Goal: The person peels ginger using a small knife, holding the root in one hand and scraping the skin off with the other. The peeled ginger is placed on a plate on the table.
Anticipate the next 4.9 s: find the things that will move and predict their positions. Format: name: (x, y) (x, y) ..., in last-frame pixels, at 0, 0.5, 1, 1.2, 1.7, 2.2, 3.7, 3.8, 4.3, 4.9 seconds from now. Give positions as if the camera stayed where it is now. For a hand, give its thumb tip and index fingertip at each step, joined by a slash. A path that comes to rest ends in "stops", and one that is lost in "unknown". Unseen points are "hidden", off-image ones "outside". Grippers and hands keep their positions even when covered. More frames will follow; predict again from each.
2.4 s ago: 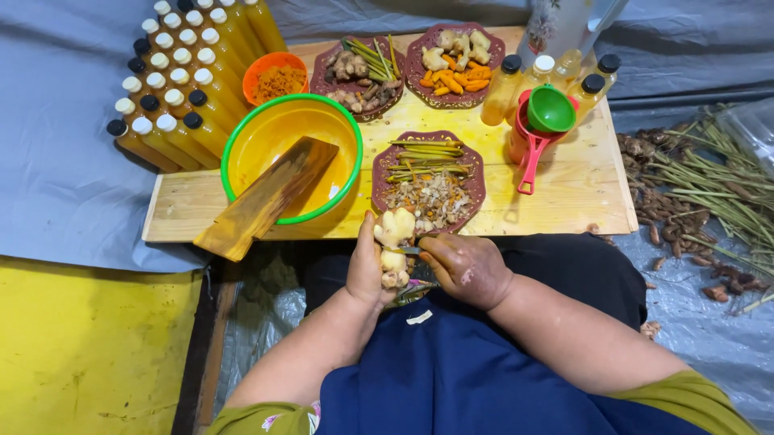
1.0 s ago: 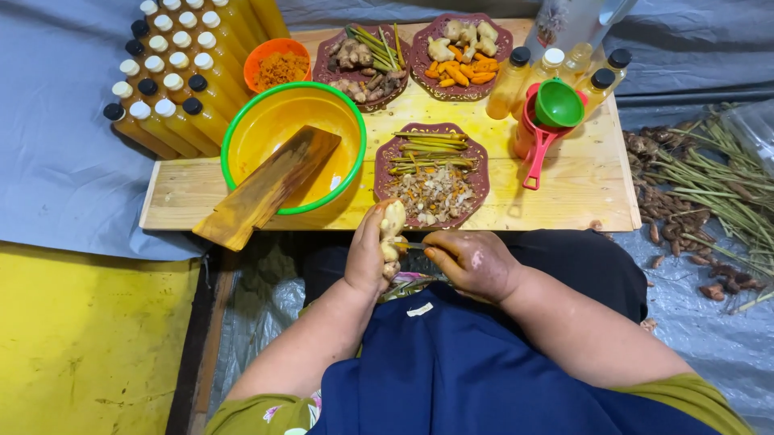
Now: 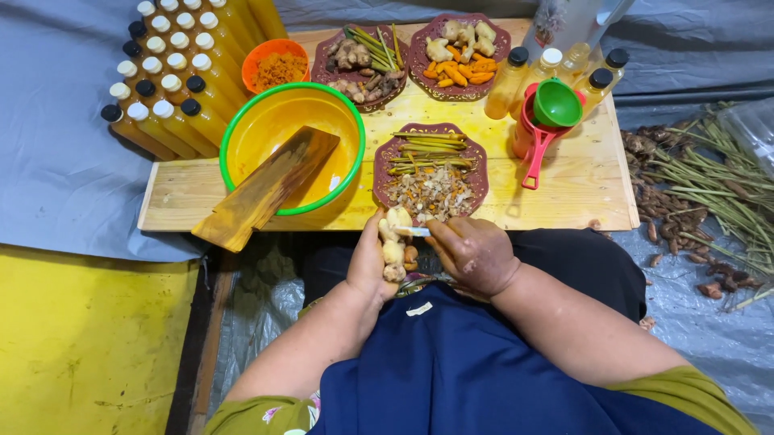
pale peeled ginger root: (394, 238) (399, 237) (399, 236) (399, 236) (392, 238) (402, 245) stops
small knife with pink handle: (418, 231) (419, 242) (425, 229) (427, 225) (411, 250) (425, 237) (416, 248) stops
left hand: (382, 211)/(404, 226) (387, 206)/(410, 226) (387, 208)/(408, 227) (386, 210)/(407, 230) (377, 199)/(407, 212) (392, 214)/(413, 233) (396, 220)/(411, 227) (397, 221)/(415, 228) (396, 214)/(415, 222) (391, 213)/(410, 223)
right hand: (430, 238)/(428, 222) (426, 243)/(427, 236) (436, 230)/(432, 231) (436, 229)/(434, 229) (425, 253)/(427, 250) (440, 237)/(441, 251) (428, 250)/(440, 261) (423, 250)/(435, 262) (425, 253)/(432, 263) (428, 256)/(438, 266)

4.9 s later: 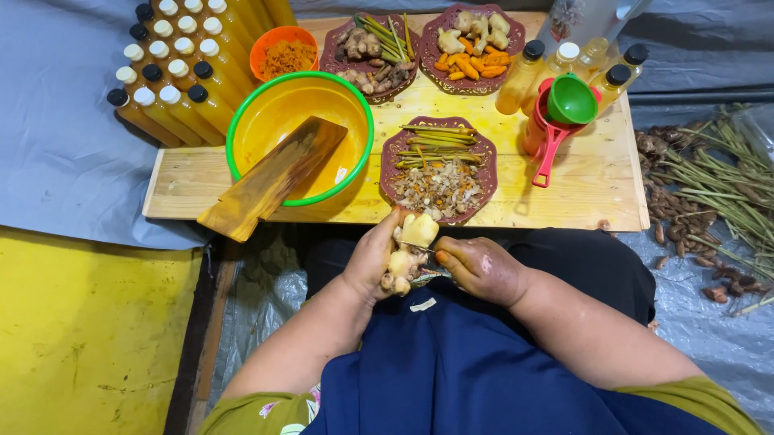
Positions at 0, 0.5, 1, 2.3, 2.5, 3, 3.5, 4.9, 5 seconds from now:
small knife with pink handle: (424, 249) (432, 247) (437, 249) (428, 249) (429, 253) (433, 253) (434, 260) (430, 263) (432, 269)
left hand: (399, 207)/(418, 218) (403, 204)/(420, 223) (399, 213)/(416, 217) (390, 205)/(406, 208) (391, 212)/(409, 208) (392, 219)/(405, 213) (406, 235)/(423, 228) stops
right hand: (436, 253)/(446, 263) (449, 247)/(439, 250) (449, 250)/(459, 256) (444, 253)/(447, 252) (444, 255)/(451, 254) (451, 253)/(459, 259) (449, 260)/(455, 267) (445, 263)/(452, 266) (446, 266)/(452, 269)

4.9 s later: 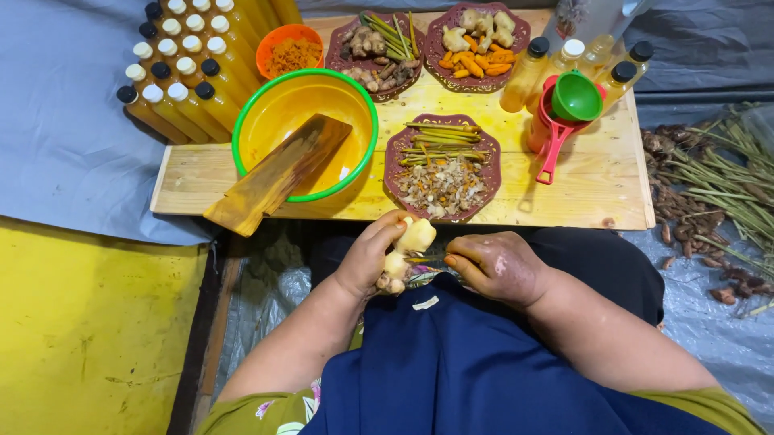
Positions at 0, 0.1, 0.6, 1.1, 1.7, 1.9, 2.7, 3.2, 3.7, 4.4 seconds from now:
pale peeled ginger root: (410, 245) (411, 249) (414, 248) (413, 239) (420, 226) (420, 214) (439, 225) (423, 219) (426, 230) (424, 220)
small knife with pink handle: (432, 257) (433, 263) (434, 255) (434, 244) (454, 228) (451, 219) (502, 214) (516, 224) (523, 199) (458, 220)
small knobby ginger piece: hidden hidden hidden hidden hidden hidden hidden (497, 213) (516, 205) (525, 204)
left hand: (402, 225)/(417, 221) (406, 227)/(421, 221) (406, 226)/(420, 222) (408, 213)/(423, 227) (411, 216)/(408, 198) (415, 212)/(398, 194) (428, 207)/(438, 212) (413, 198)/(433, 209) (415, 218)/(433, 208) (423, 227)/(421, 195)
right hand: (447, 257)/(453, 261) (447, 261)/(454, 264) (445, 255)/(453, 261) (443, 244)/(439, 241) (440, 235)/(440, 222) (443, 230)/(442, 210) (468, 231)/(458, 214) (493, 224)/(500, 202) (531, 200)/(537, 189) (472, 231)/(461, 208)

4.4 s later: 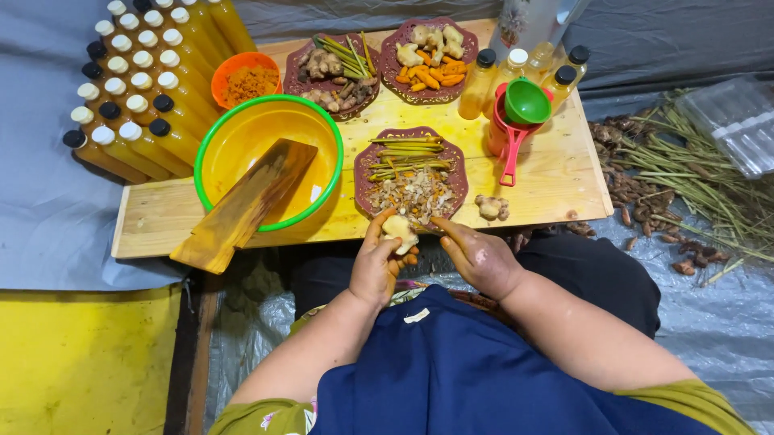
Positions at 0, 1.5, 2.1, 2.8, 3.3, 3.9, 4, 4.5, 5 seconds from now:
pale peeled ginger root: (399, 233) (390, 231) (394, 216) (388, 207) (399, 222) (386, 215) stops
small knife with pink handle: (431, 230) (407, 227) (421, 193) (407, 209) (410, 205) (423, 193) (410, 203) (391, 221) (397, 220)
left hand: (398, 240)/(393, 209) (386, 233)/(386, 206) (386, 219)/(386, 192) (381, 214)/(382, 188) (390, 221)/(394, 201) (373, 216)/(387, 196) (370, 214)/(380, 196) stops
right hand: (446, 239)/(433, 218) (421, 236)/(407, 213) (428, 196)/(414, 176) (417, 217)/(402, 196) (418, 214)/(405, 192) (430, 203)/(427, 189) (423, 217)/(418, 195) (411, 229)/(394, 207) (412, 227)/(399, 202)

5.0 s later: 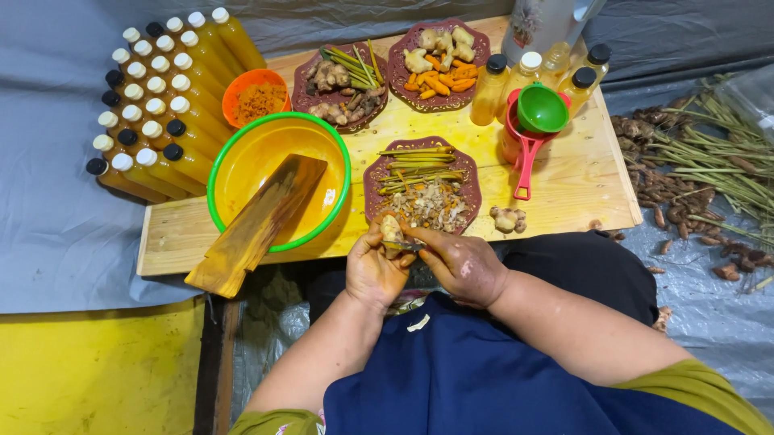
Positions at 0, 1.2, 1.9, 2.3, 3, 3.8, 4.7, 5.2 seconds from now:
pale peeled ginger root: (391, 233) (405, 252) (399, 245) (393, 237) (386, 236) (400, 245) (409, 252) (389, 240)
small knife with pink handle: (404, 245) (409, 237) (411, 230) (445, 212) (400, 248) (406, 241) (411, 231) (433, 219)
left hand: (380, 233)/(387, 214) (395, 244)/(401, 232) (399, 256)/(400, 225) (385, 242)/(388, 218) (374, 233)/(383, 217) (389, 241)/(396, 227) (400, 247)/(404, 232) (378, 234)/(394, 218)
right hand: (419, 253)/(405, 227) (420, 246)/(406, 226) (430, 238)/(411, 218) (443, 220)/(438, 207) (415, 254)/(400, 229) (417, 248)/(408, 227) (424, 241)/(419, 220) (434, 228)/(429, 214)

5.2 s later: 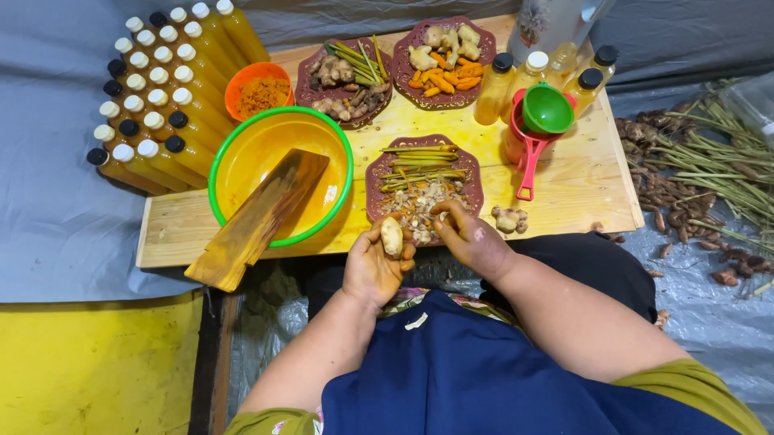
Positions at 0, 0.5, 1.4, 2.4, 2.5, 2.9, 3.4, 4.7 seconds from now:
pale peeled ginger root: (392, 237) (397, 242) (387, 230) (400, 242) (401, 240) (392, 222) (396, 157) (470, 56)
small knife with pink handle: (437, 217) (411, 233) (415, 239) (445, 214) (445, 214) (453, 215) (451, 205) (459, 205)
left hand: (381, 231)/(396, 215) (385, 232)/(403, 223) (385, 241)/(382, 212) (395, 254)/(391, 217) (396, 253)/(392, 215) (389, 231)/(387, 206) (392, 161)/(387, 145) (428, 219)/(428, 189)
right hand: (437, 226)/(433, 212) (424, 240)/(421, 222) (431, 246)/(428, 223) (447, 230)/(445, 209) (446, 228)/(444, 209) (451, 223)/(448, 204) (460, 220)/(450, 198) (466, 218)/(459, 189)

